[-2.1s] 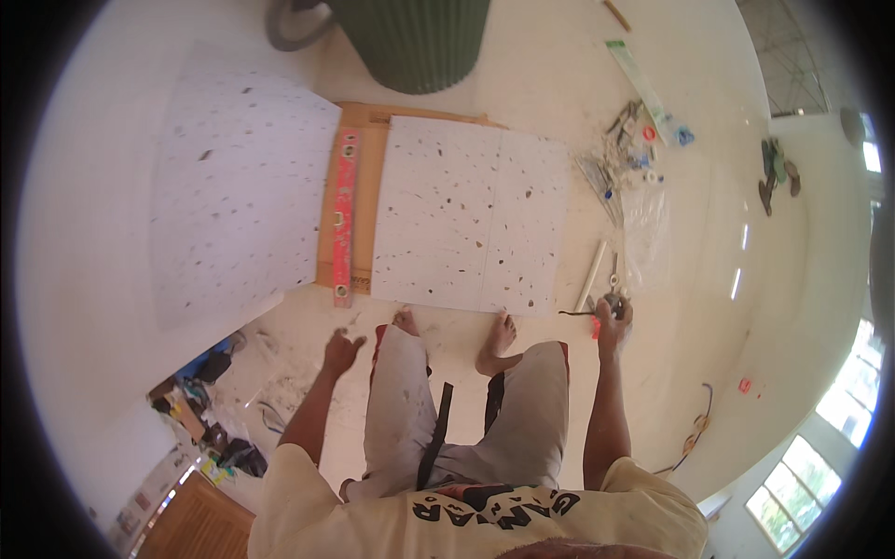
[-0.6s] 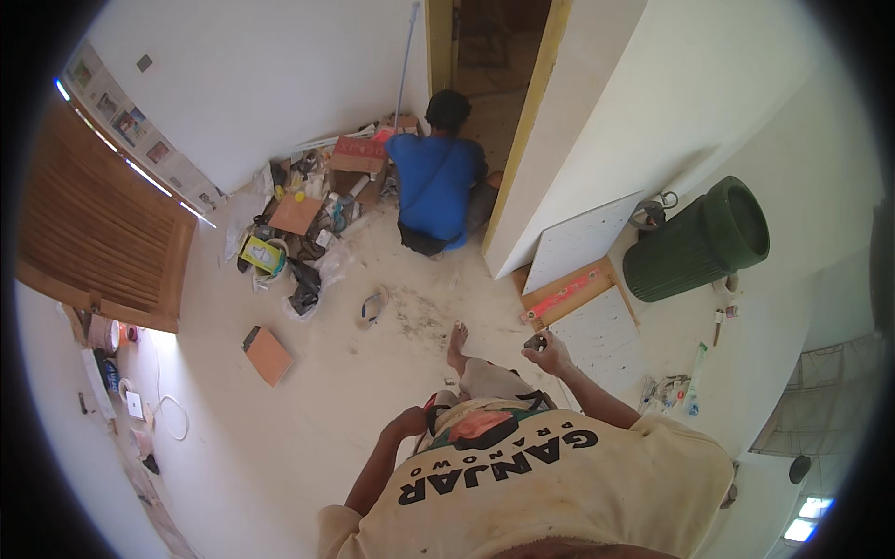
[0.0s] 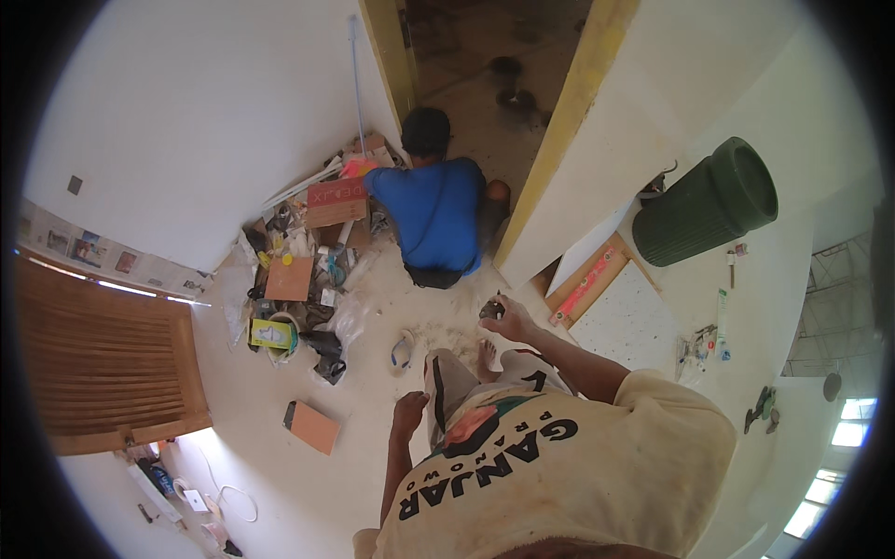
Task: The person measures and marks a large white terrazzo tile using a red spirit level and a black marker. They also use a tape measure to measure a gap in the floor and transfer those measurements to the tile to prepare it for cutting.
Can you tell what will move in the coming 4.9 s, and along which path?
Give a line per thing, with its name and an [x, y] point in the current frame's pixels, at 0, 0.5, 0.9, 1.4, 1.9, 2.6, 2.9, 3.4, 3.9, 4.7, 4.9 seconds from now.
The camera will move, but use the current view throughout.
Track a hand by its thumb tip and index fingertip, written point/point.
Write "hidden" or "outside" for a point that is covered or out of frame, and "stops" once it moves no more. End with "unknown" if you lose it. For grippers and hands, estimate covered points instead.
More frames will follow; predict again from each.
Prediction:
tape measure: [492, 310] [431, 271] [435, 244] [509, 195] [519, 188] [519, 193] [509, 191] [478, 139] [532, 69] [560, 62] [566, 70]
black marker with white end: hidden hidden hidden [412, 232] [448, 227] [442, 219] [441, 204] [443, 134] [464, 77] [537, 43] [549, 43]
black door with lever handle: [538, 133] [538, 133] [538, 133] [538, 133] [538, 133] [538, 133] [538, 133] [538, 133] [538, 133] [658, 83] [658, 88]
left hand: [427, 395]/[426, 396] [414, 274]/[431, 282] [429, 236]/[441, 239] [403, 222]/[409, 228] [445, 219]/[445, 227] [443, 213]/[440, 222] [439, 195]/[444, 203] [441, 133]/[445, 141] [459, 80]/[462, 85] [541, 47]/[536, 50] [552, 47]/[546, 49]
right hand: [483, 324]/[493, 301] [429, 279]/[432, 263] [436, 254]/[435, 234] [505, 200]/[503, 186] [515, 197]/[516, 179] [513, 203]/[517, 184] [503, 197]/[506, 184] [470, 140]/[478, 136] [524, 66]/[533, 66] [552, 59]/[565, 63] [556, 66]/[570, 74]

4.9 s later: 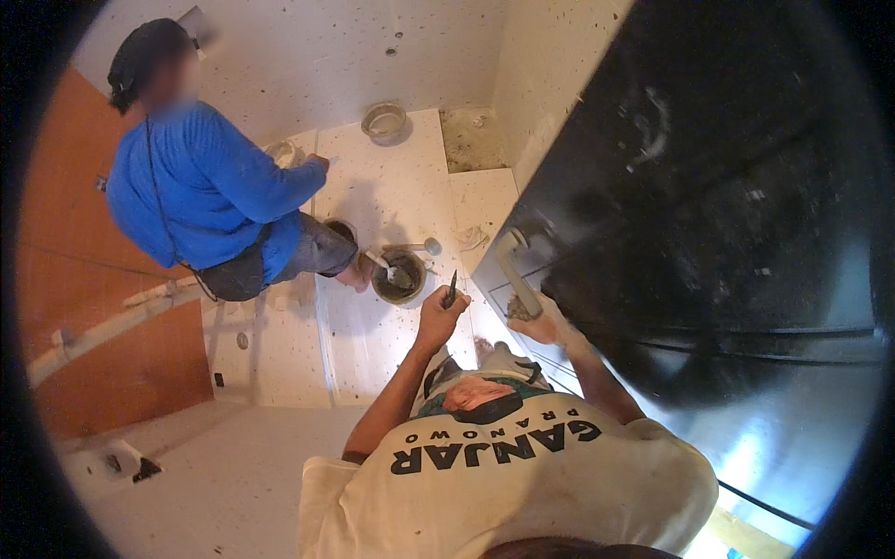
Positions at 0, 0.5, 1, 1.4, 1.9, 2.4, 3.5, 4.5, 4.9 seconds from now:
tape measure: [519, 309] [529, 306] [523, 295] [498, 218] [461, 120] [458, 85] [417, 115] stops
black marker with white end: [450, 289] [444, 248] [471, 219] [491, 184] [472, 128] hidden [518, 102] [510, 115] [508, 108]
black door with lever handle: [685, 279] [696, 319] [682, 349] [614, 360] [603, 484] stops
left hand: [467, 297]/[461, 304] [456, 253]/[446, 260] [484, 221]/[475, 229] [492, 172]/[490, 187] [469, 112]/[473, 125] [455, 77]/[464, 88] [425, 117]/[420, 120] stops
right hand: [511, 326]/[520, 300] [521, 316]/[526, 301] [515, 301]/[524, 287] [513, 275]/[514, 279] [450, 120]/[459, 121] [453, 77]/[457, 82] [506, 99]/[506, 103] [494, 118]/[496, 116] [493, 113]/[498, 115]

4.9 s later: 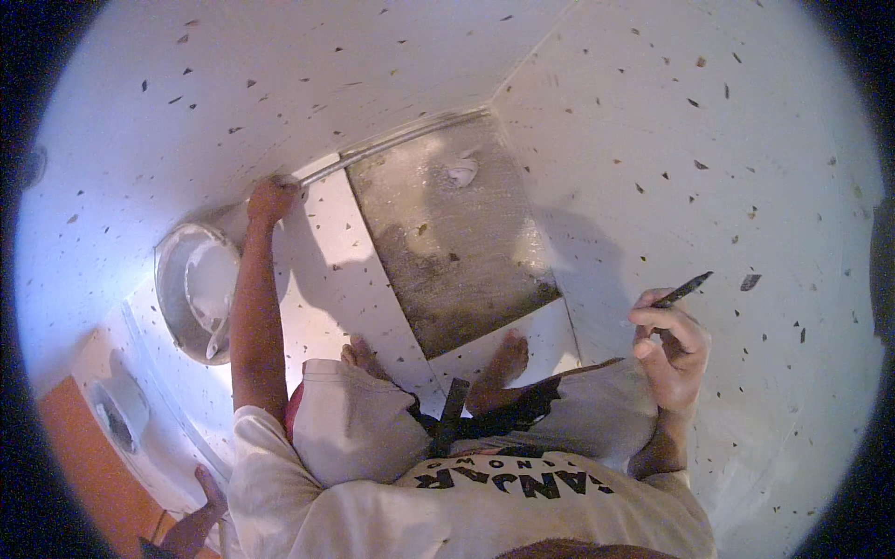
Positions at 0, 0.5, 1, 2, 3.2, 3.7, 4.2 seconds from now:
tape measure: [284, 186] [286, 189] [287, 191] [303, 256] [449, 334] [505, 366] [481, 414]
black marker with white end: [678, 293] [679, 288] [678, 289] [581, 279] [504, 277] stops
left hand: [297, 188]/[281, 186] [301, 187]/[285, 191] [299, 185]/[283, 188] [313, 252]/[302, 258] [462, 315]/[465, 319] [472, 263]/[465, 275] [400, 260]/[392, 273]
right hand: [633, 346]/[631, 318] [639, 343]/[636, 315] [641, 344]/[639, 316] [579, 318]/[574, 308] [444, 331]/[438, 321] [501, 349]/[496, 353] [471, 406]/[472, 408]

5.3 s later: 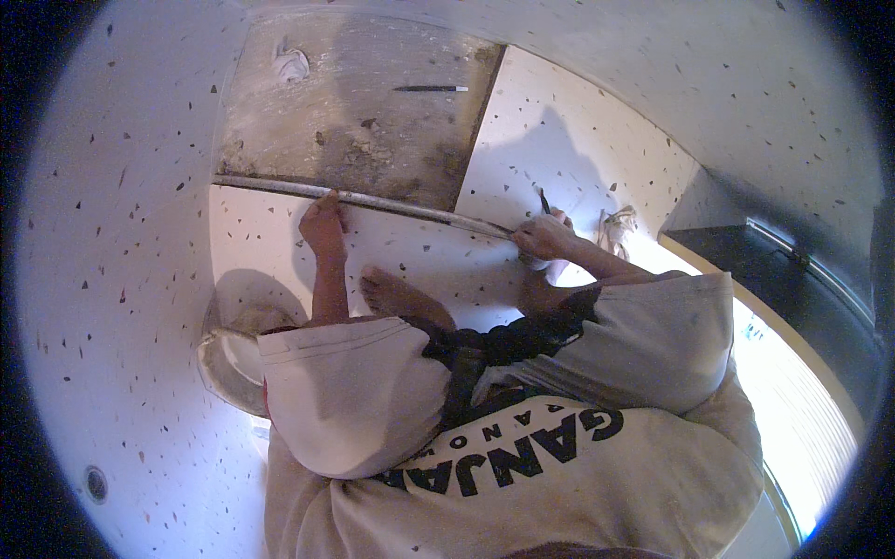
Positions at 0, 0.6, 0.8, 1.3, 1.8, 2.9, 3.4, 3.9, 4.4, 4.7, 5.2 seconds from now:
left hand: [335, 192]/[338, 208] [342, 196]/[318, 185] [362, 210]/[351, 190] stops

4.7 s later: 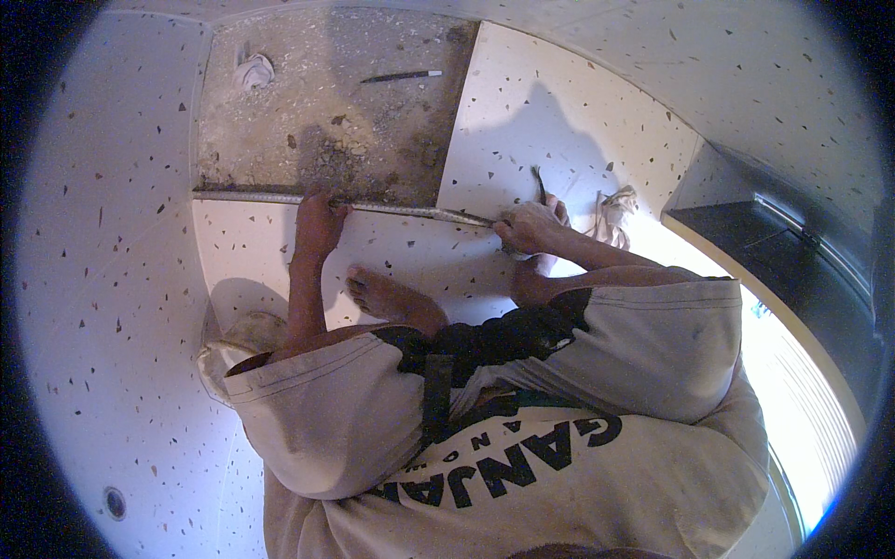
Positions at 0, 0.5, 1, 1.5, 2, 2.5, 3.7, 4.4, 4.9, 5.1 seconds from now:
tape measure: [513, 235] [511, 235] [521, 232] [587, 146] [604, 113] [604, 95] stops
left hand: [347, 209]/[333, 194] [346, 209]/[336, 191] [345, 197]/[340, 191] [378, 74]/[372, 74] [372, 28]/[364, 26] [368, 26]/[363, 19] [371, 22]/[364, 17] [373, 23]/[367, 17] [379, 22]/[371, 15] [381, 26]/[372, 19]
right hand: [500, 227]/[509, 228] [498, 228]/[507, 227] [506, 224]/[509, 222] [574, 135]/[578, 143] [595, 107]/[602, 110] [589, 90]/[599, 96] [593, 81]/[598, 87] stops

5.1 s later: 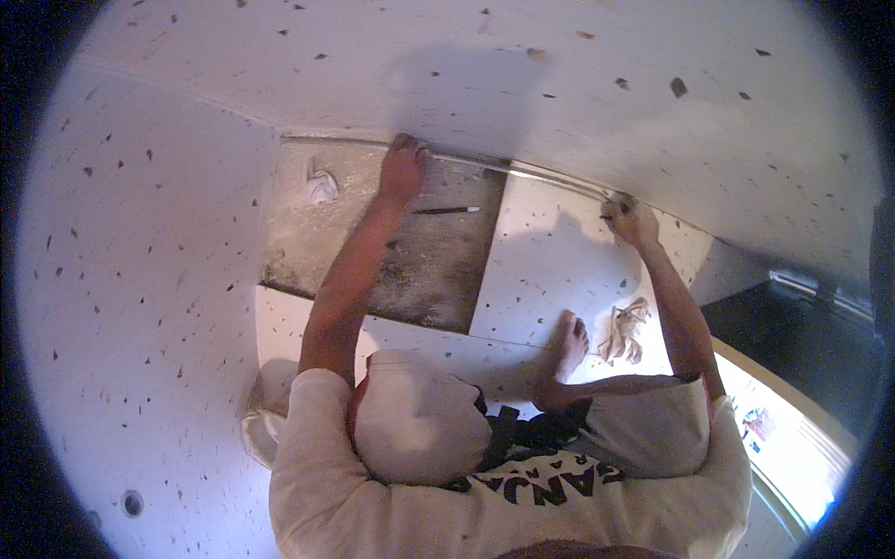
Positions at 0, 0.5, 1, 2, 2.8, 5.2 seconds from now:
tape measure: [617, 210] [615, 208] [617, 212] [627, 235] outside hidden
left hand: [427, 156]/[419, 147] [425, 152]/[417, 144] [421, 154]/[412, 144] [418, 206]/[412, 191] [435, 557]/[386, 522] unknown
right hand: [607, 204]/[613, 206] [605, 207]/[613, 205] [605, 205]/[612, 206] [618, 230]/[616, 228] outside unknown

